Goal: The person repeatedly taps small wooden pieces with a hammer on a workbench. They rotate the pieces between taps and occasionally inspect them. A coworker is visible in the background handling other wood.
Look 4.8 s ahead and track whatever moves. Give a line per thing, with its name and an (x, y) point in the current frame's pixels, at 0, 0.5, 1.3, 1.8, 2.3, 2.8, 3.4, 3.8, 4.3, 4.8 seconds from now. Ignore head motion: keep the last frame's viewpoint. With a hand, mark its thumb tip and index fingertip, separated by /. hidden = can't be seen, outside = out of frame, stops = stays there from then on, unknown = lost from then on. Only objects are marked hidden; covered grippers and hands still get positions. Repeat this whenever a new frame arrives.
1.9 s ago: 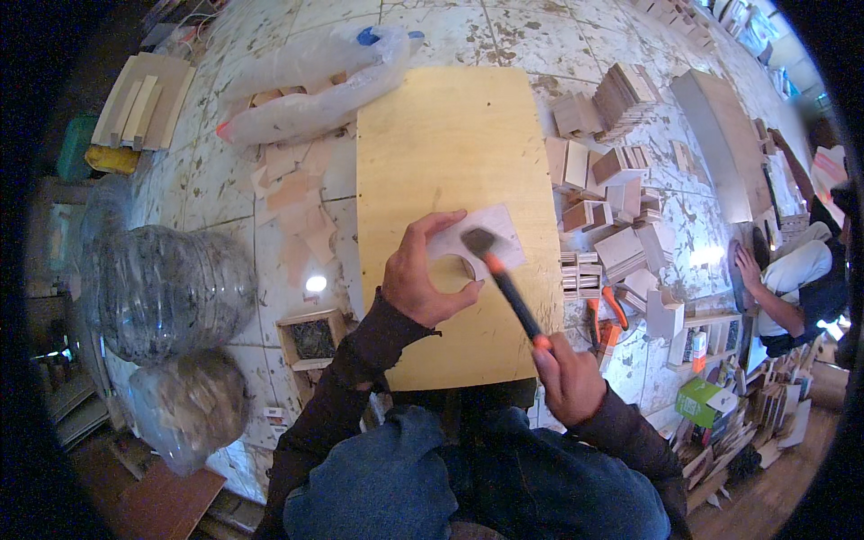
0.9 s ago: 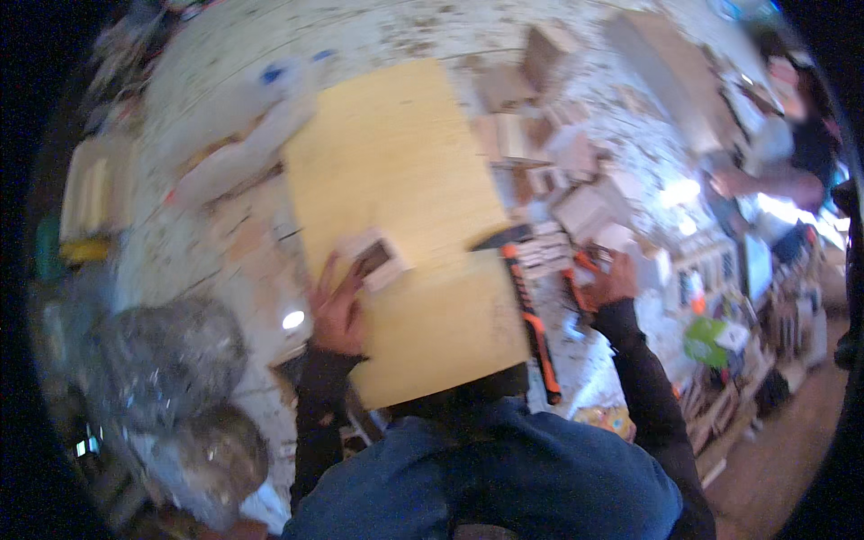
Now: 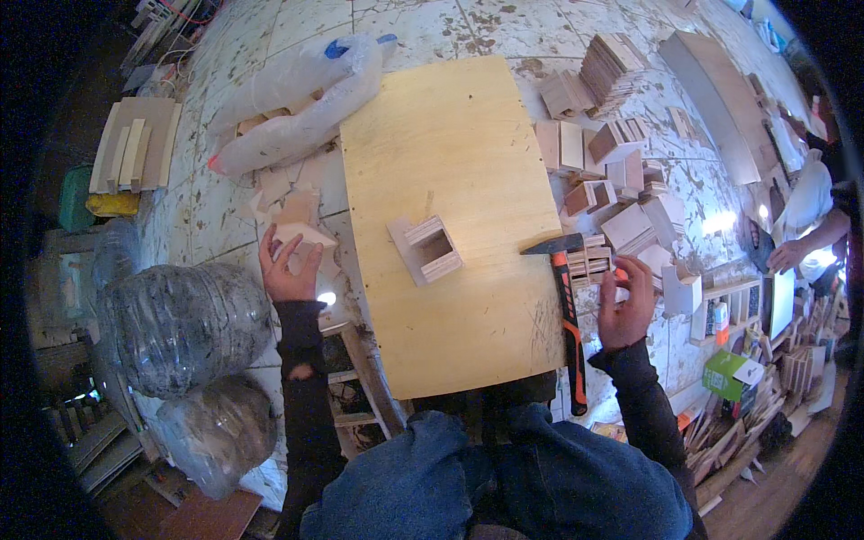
thin plywood panel with curved notch: (302, 232) (418, 265) (402, 236) (411, 236) (414, 233) (415, 235) (418, 236) (420, 237) stops
left hand: (314, 252)/(302, 241) (354, 260)/(374, 237) (402, 284)/(393, 260) (415, 281)/(410, 265) (411, 274)/(409, 260) (387, 291)/(379, 270) (331, 332)/(315, 321) (325, 339)/(313, 331) (309, 348)/(300, 341) (341, 282)/(335, 268)
right hand: (606, 279)/(618, 261) (447, 246)/(451, 228) (446, 278)/(446, 249) (466, 278)/(457, 250) (453, 283)/(451, 257) (446, 290)/(438, 263) (448, 286)/(442, 259) (452, 289)/(449, 266) (455, 290)/(449, 264) (464, 296)/(446, 259)

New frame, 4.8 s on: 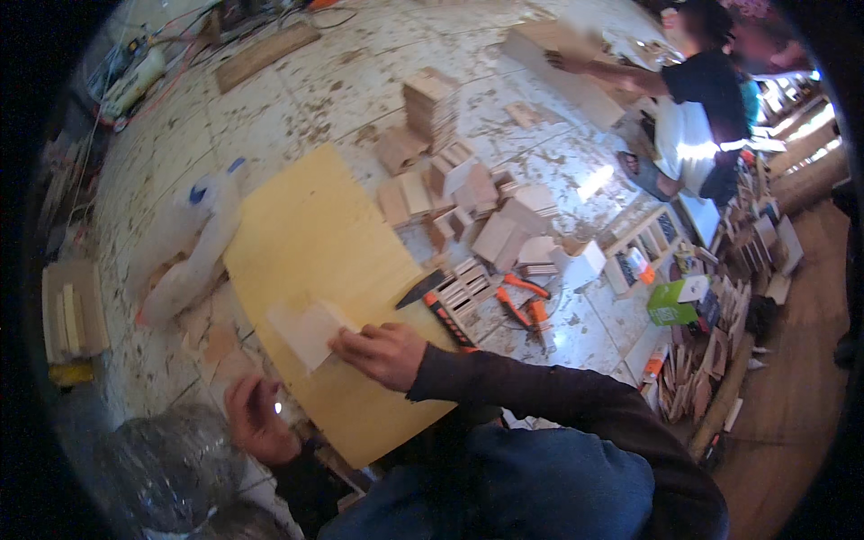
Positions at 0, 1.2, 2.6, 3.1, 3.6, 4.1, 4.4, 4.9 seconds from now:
hammer with orange and black handle: (443, 313) (465, 309) (443, 313) (431, 310) (533, 339) (431, 330) (446, 335) (431, 350)
thin plywood panel with curved notch: (311, 332) (290, 328) (292, 330) (294, 337) (305, 333) (303, 330) (313, 333) (313, 342)
left hand: (263, 388)/(254, 378) (342, 339)/(330, 332) (335, 342)/(331, 335) (331, 347)/(305, 326) (344, 355)/(319, 326) (329, 355)/(309, 326) (285, 367)/(281, 348) (307, 454)/(302, 447)
right hand: (363, 364)/(333, 340) (482, 340)/(498, 330) (468, 365)/(476, 365) (467, 369)/(475, 367) (451, 402)/(460, 381) (459, 365)/(472, 364) (473, 367)/(485, 377) (462, 375)/(479, 390)

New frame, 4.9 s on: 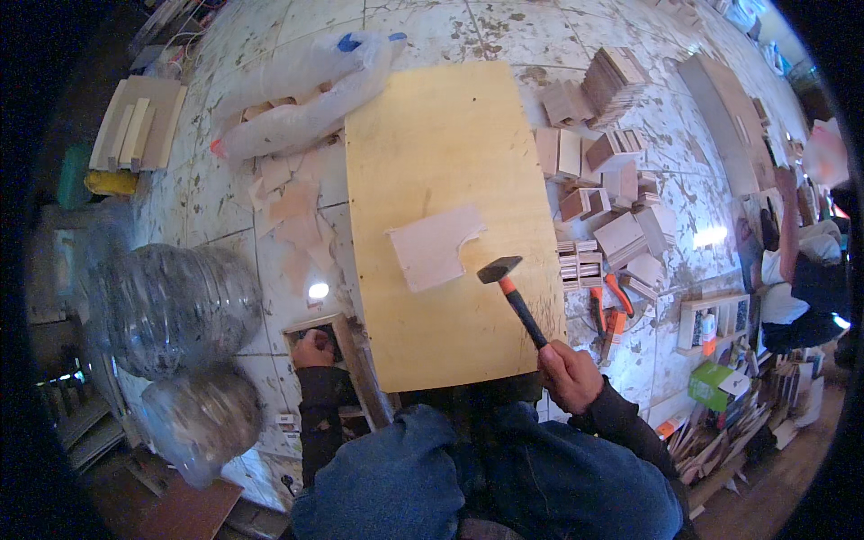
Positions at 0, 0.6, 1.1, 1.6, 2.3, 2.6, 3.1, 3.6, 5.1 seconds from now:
hammer with orange and black handle: (521, 308) (536, 292) (502, 287) (528, 279) (527, 267) (540, 266) (533, 271) stops
small wooden box assembly: hidden hidden hidden hidden (447, 255) (498, 304) (685, 269) (716, 265) (716, 265)
thin plywood panel with curved notch: (435, 247) (435, 247) (444, 245) (439, 248) (442, 248) (467, 280) (684, 261) (711, 264) (711, 264)
left hand: (325, 347)/(322, 338) (419, 256)/(417, 245) (446, 258)/(424, 222) (468, 279)/(430, 222) (464, 278)/(426, 222) (461, 327)/(433, 249) (311, 241)/(296, 233) (311, 254)/(290, 248) (438, 280)/(434, 261)
right hand: (545, 349)/(546, 369) (564, 347)/(563, 368) (543, 348)/(547, 353) (563, 348)/(564, 355) (541, 319)/(549, 324) (548, 315)/(554, 307) (669, 288)/(662, 281) (639, 233)/(655, 213) (476, 269)/(467, 243)

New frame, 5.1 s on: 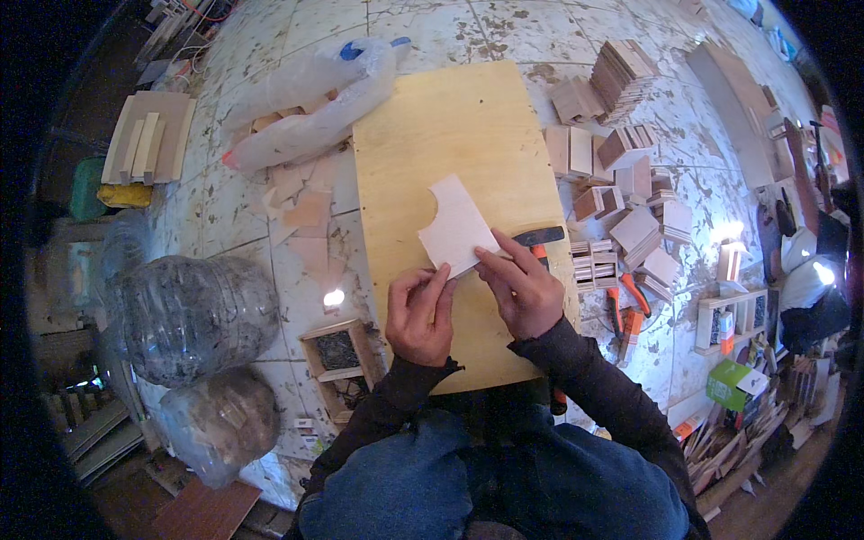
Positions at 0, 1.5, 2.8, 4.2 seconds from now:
left hand: (450, 286)/(445, 267) (356, 345)/(349, 337) (321, 349)/(315, 344) (459, 260)/(465, 246)
right hand: (488, 274)/(478, 249) (466, 296)/(455, 271) (472, 299)/(457, 266) (486, 298)/(472, 269)

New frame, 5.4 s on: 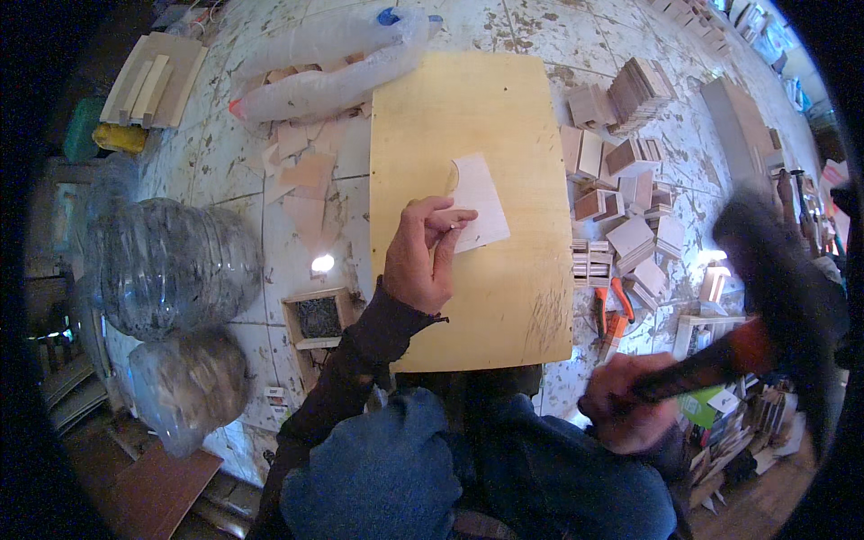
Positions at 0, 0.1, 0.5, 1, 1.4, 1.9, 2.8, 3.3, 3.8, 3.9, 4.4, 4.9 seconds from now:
hammer with orange and black handle: (729, 354) (521, 275) (520, 282) (542, 287) (507, 290) (646, 402) (554, 289) (547, 289) (560, 273) (540, 270) (504, 264) (592, 250)
small wooden box assembly: (470, 223) (469, 223) (470, 221) (465, 226) (460, 230) (455, 235) (448, 247) stops
thin plywood panel with curved notch: (478, 204) (473, 196) (474, 198) (475, 203) (475, 201) (476, 206) (456, 226) (456, 226) (456, 226) (456, 226) (456, 230) (464, 226)
left hand: (456, 234)/(446, 203) (451, 233)/(444, 201) (453, 222)/(440, 190) (458, 243)/(456, 235) (459, 252)/(445, 236) (458, 259)/(455, 209) (340, 296)/(332, 289) (311, 321)/(309, 314) (334, 280)/(327, 263) (375, 254)/(376, 241) (440, 235)/(431, 215) (456, 263)/(433, 188)
right hand: (636, 365)/(600, 379) (554, 350)/(556, 349) (544, 333)/(548, 336) (552, 337)/(555, 343) (544, 346)/(549, 357) (553, 393)/(550, 380) (560, 332)/(558, 344) (556, 332)/(553, 346) (571, 330)/(566, 344) (559, 331)/(558, 345) (533, 330)/(539, 339) (587, 340)/(578, 357)

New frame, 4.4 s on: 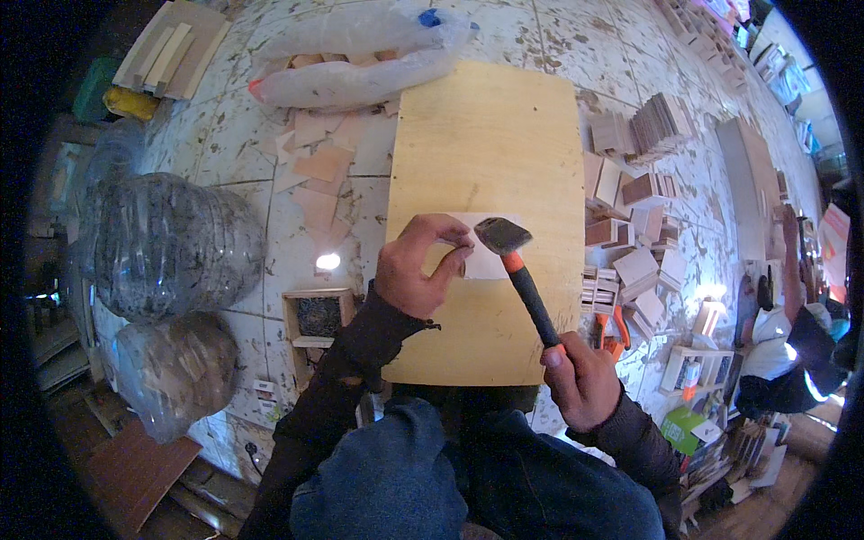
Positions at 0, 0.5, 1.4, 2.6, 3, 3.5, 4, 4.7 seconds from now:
hammer with orange and black handle: (525, 286) (615, 284) (605, 292) (570, 264) stops
small wooden box assembly: (467, 265) (471, 262) (515, 250) (497, 241) (497, 241) (497, 241) hidden hidden
thin plywood panel with curved notch: (479, 247) (487, 244) (494, 256) (465, 234) (465, 234) (465, 234) hidden hidden
thin plywood panel with curved notch: hidden hidden hidden (356, 244) (358, 237) (353, 182) (481, 223) (478, 226)
left hand: (462, 250)/(457, 229) (474, 279)/(464, 203) (488, 277)/(492, 247) (351, 261)/(326, 235) (368, 253)/(351, 218) (336, 200)/(321, 178) (476, 276)/(471, 245) (477, 275)/(477, 255)
right hand: (547, 354)/(549, 362) (602, 369)/(587, 382) (594, 344)/(585, 354) (551, 298)/(567, 281) (547, 303)/(562, 285) (534, 295)/(555, 270) (517, 280)/(518, 261) (518, 290)/(513, 263)

